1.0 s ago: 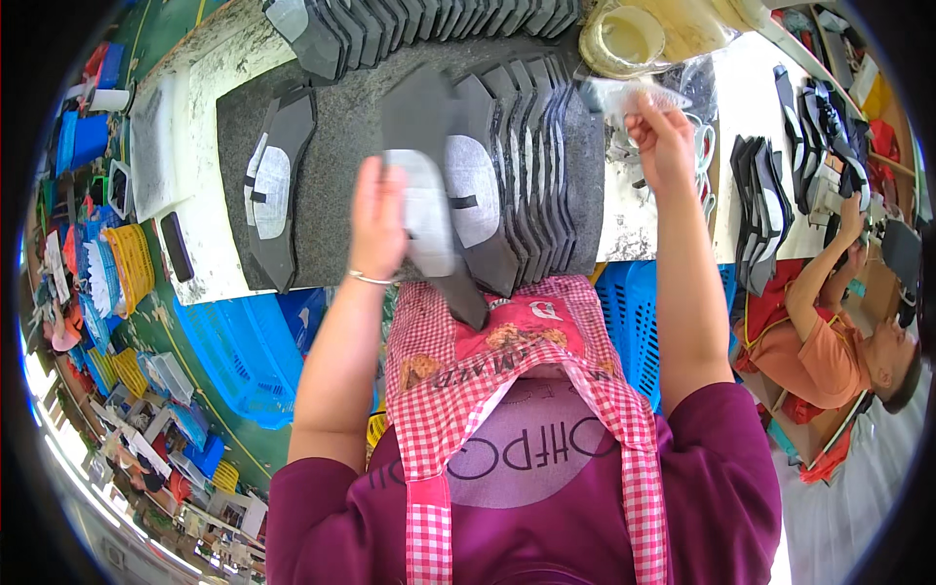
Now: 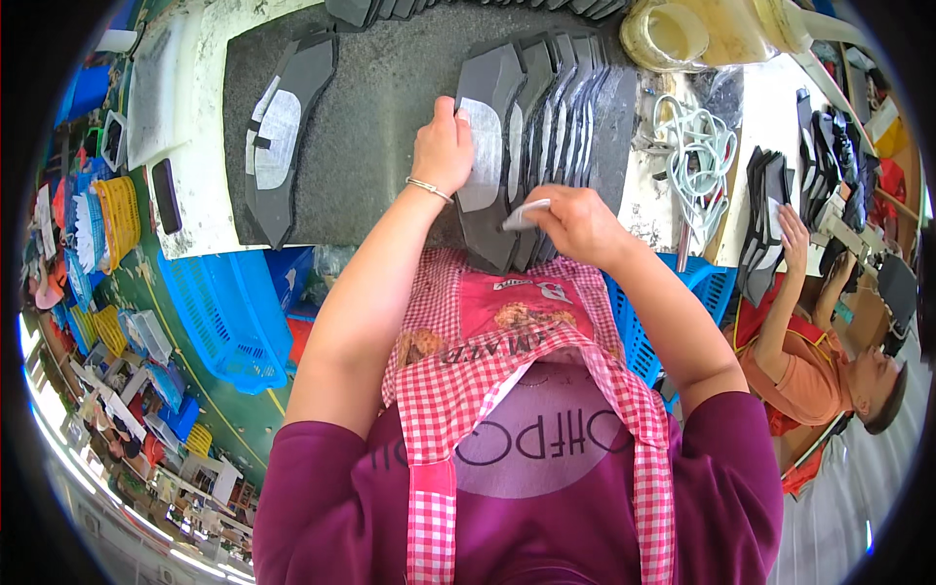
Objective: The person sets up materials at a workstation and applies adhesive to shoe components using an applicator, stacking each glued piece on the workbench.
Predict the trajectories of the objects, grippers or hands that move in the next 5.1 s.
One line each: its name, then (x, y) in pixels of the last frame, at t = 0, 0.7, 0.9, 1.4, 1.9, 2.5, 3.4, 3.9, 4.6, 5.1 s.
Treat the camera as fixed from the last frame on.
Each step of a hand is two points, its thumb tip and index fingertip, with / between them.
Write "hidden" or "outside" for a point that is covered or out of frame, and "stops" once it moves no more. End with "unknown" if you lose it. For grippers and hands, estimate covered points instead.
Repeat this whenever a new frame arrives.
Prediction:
white glue brush: (529, 214) (657, 76) (701, 51) (699, 69) (631, 103) (510, 169) (561, 147) (692, 54) (508, 77) (506, 220)
black shoe piece with white patch: (281, 137) (288, 137) (281, 140) (334, 191) (462, 166) (468, 152) (467, 160) (467, 160) hidden hidden
black shoe piece with white patch: (262, 107) (262, 107) (262, 107) (262, 107) (262, 107) (262, 107) (311, 107) (371, 167) (457, 160) (455, 159)
left hand: (459, 110)/(451, 106) (299, 150)/(266, 118) (293, 138)/(281, 115) (311, 135)/(332, 135) (439, 128)/(436, 114) (452, 122)/(434, 120) (336, 92)/(309, 69) (344, 132)/(355, 129) (437, 123)/(424, 123) (432, 122)/(423, 118)
right hand: (538, 211)/(530, 208) (666, 77)/(658, 81) (706, 52)/(705, 57) (710, 76)/(703, 76) (654, 103)/(645, 103) (526, 167)/(516, 163) (569, 151)/(561, 150) (699, 57)/(692, 59) (517, 81)/(515, 79) (514, 223)/(509, 217)

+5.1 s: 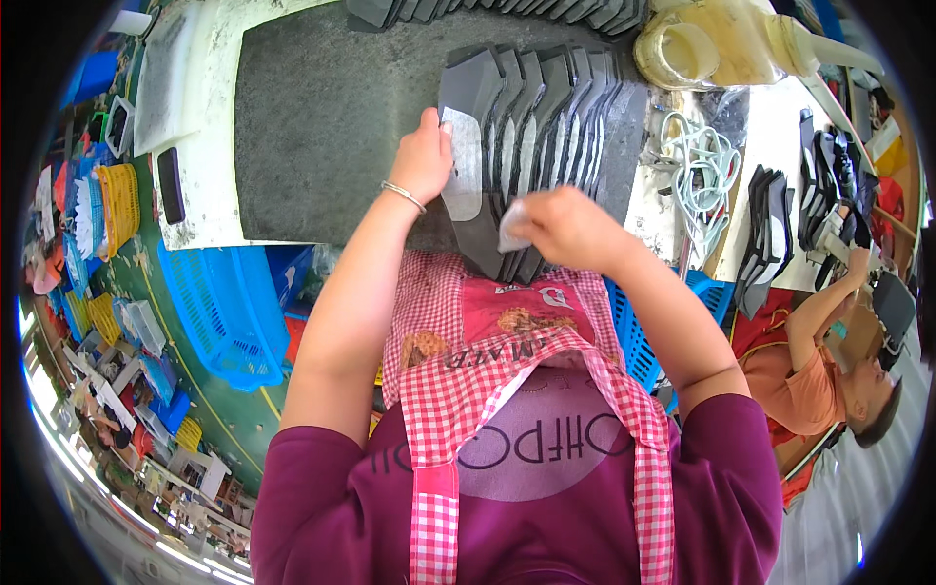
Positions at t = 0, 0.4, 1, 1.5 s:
white glue brush: (513, 225) (519, 173) (706, 55) (706, 55)
black shoe piece with white patch: (465, 162) (460, 168) (460, 166) (429, 167)
stack of black shoe pieces: (538, 146) (538, 146) (574, 157) (584, 171)
left hand: (444, 125)/(435, 120) (434, 137)/(451, 126) (418, 138)/(432, 129) (384, 157)/(414, 133)
right hand: (521, 229)/(516, 223) (542, 177)/(526, 169) (583, 245)/(589, 237) (536, 251)/(553, 192)

